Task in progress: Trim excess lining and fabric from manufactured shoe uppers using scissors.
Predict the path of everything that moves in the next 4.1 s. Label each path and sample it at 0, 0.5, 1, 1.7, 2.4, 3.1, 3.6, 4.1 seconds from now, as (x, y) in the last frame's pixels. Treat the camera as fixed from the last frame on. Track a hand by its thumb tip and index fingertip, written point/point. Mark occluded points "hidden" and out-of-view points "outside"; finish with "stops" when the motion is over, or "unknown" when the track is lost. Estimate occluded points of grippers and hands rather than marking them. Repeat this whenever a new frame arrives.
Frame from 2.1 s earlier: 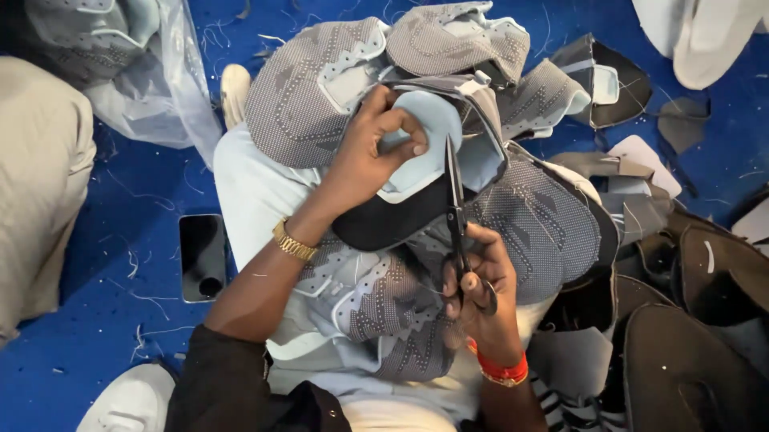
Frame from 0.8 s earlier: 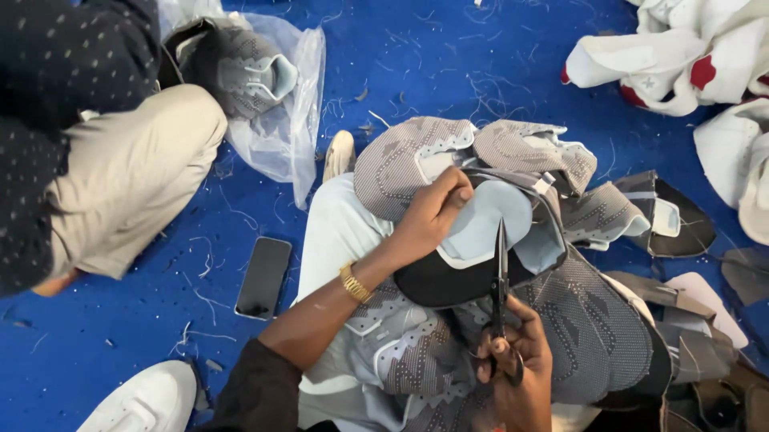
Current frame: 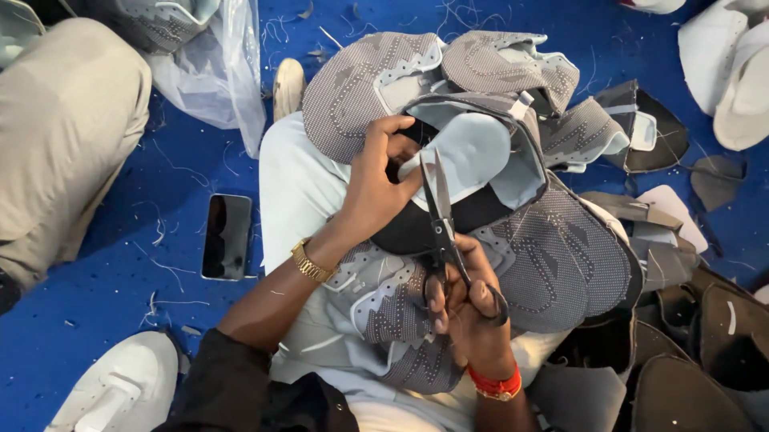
black scissors: (445, 234) (445, 240) (441, 240) (450, 213) (460, 210) (460, 205) stops
right hand: (481, 284)/(446, 237) (484, 294)/(449, 244) (462, 291)/(443, 242) (438, 260)/(459, 220) (445, 252)/(468, 218) (446, 249)/(470, 212) stops

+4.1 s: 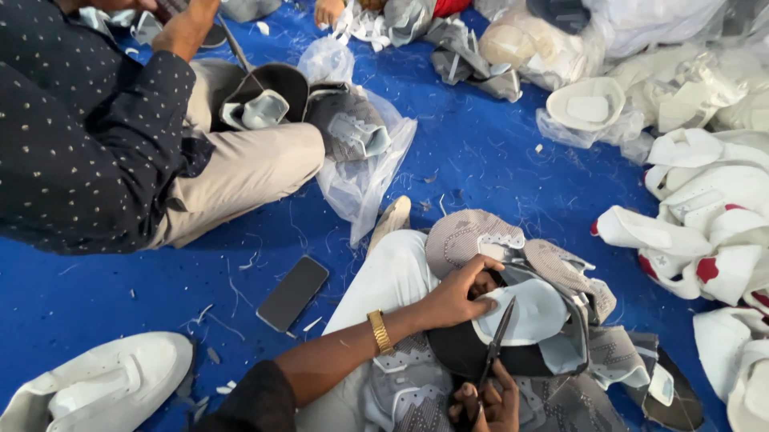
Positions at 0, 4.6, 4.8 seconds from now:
black scissors: (493, 352) (506, 343) (506, 342)
right hand: (468, 383)/(497, 366) (479, 374)/(510, 357) (479, 373)/(510, 357)

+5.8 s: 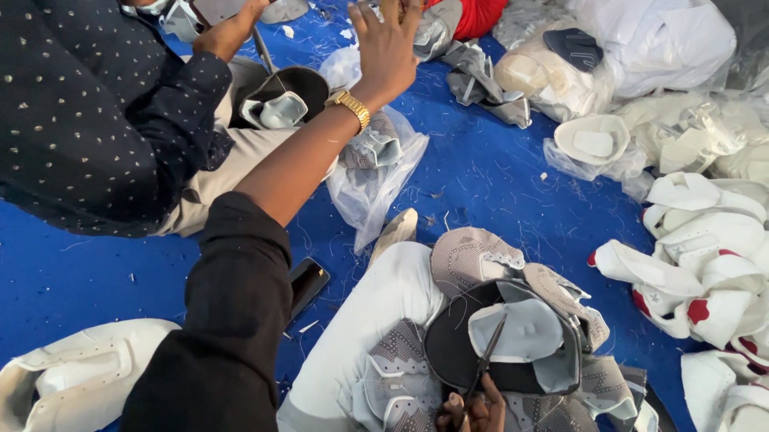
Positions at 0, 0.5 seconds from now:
left hand: (414, 53)/outside (424, 63)/(429, 4)

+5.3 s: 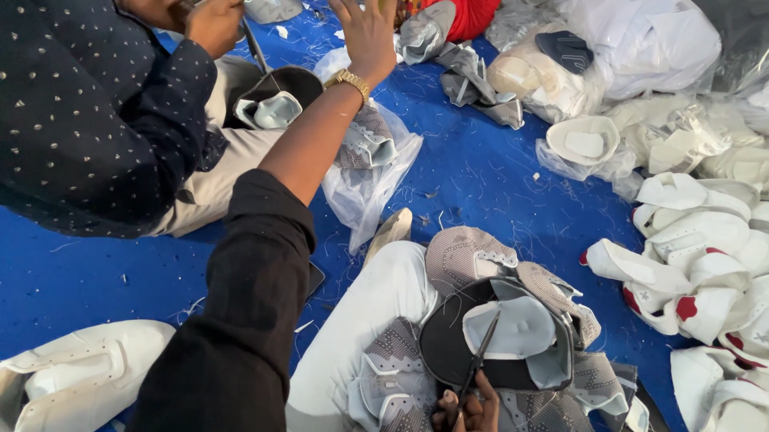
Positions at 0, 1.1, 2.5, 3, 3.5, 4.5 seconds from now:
left hand: (377, 38)/outside (518, 237)/(509, 194) (515, 244)/(510, 203) stops

